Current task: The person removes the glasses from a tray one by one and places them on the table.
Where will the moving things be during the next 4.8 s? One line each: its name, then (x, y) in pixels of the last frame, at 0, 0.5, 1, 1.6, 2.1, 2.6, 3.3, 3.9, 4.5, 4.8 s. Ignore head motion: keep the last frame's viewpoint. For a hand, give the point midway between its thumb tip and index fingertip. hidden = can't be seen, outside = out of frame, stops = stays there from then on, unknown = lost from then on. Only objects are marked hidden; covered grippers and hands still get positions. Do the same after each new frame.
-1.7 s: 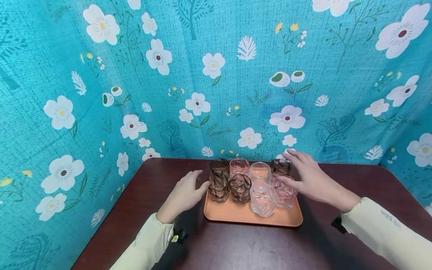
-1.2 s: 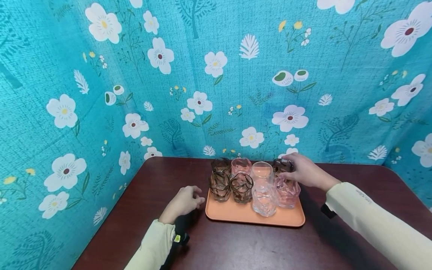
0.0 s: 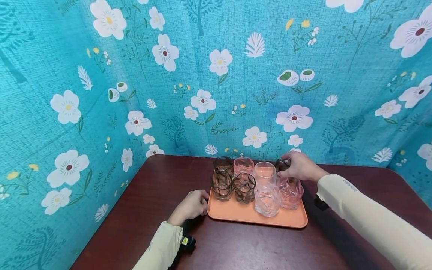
dark gray glass: (283, 168) (291, 162) (301, 161) stops
pink glass: (290, 194) (290, 194) (290, 194) (290, 194) (290, 194) (290, 194) (290, 194) (291, 193) (292, 191) (301, 187)
right hand: (284, 167) (293, 157) (303, 154) (303, 155) (301, 155) (298, 157) (294, 183) (293, 187) (294, 186) (304, 183)

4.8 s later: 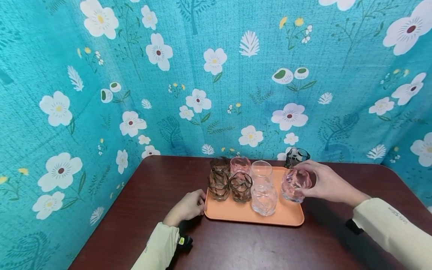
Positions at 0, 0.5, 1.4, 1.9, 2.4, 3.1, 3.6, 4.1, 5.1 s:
pink glass: (296, 185) (315, 180) (321, 168) stops
right hand: (300, 181) (319, 175) (326, 161) (325, 159) (325, 159) (302, 157) (277, 164) (266, 169) (266, 167)

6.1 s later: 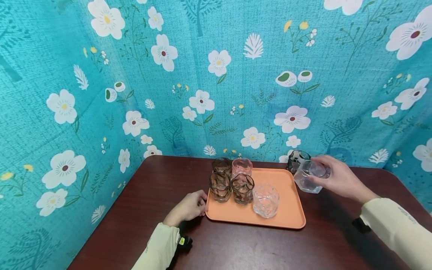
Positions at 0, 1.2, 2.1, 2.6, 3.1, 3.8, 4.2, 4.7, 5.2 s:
clear glass: (265, 202) (265, 202) (265, 202) (265, 202) (266, 202) (266, 202) (271, 202) (295, 201) (332, 208)
right hand: (314, 169) (313, 169) (285, 183) (274, 195) (270, 195) (269, 195) (274, 195) (301, 196) (339, 203)

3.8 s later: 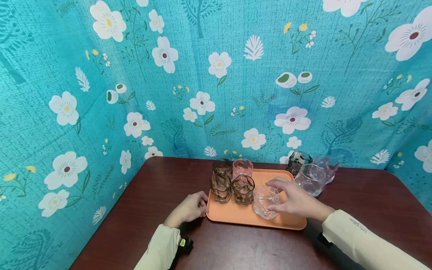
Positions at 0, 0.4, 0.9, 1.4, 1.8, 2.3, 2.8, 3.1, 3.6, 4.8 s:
clear glass: (267, 202) (271, 203) (296, 202) (333, 209) (346, 199) (340, 190) (339, 187) stops
right hand: (270, 196) (274, 196) (302, 197) (340, 203) (354, 194) (348, 184) (346, 182) (345, 181) (332, 176) (267, 171)

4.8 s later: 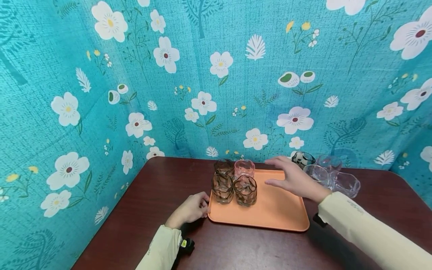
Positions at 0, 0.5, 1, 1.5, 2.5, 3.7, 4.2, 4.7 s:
pink glass: (244, 169) (244, 169) (243, 168) (243, 169) (265, 168) (320, 203) (322, 206) (322, 206)
right hand: (269, 172) (247, 166) (243, 166) (243, 167) (266, 164) (318, 201) (324, 202) (323, 201)

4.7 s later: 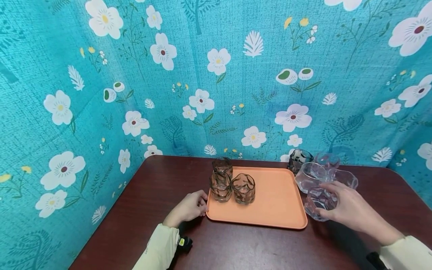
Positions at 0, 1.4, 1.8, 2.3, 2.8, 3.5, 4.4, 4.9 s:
brown glass: (244, 188) (244, 188) (244, 188) (244, 188) (243, 189) (243, 189) (269, 180) (313, 184)
right hand: (321, 199) (296, 192) (281, 191) (257, 188) (245, 185) (245, 184) (271, 175) (314, 177)

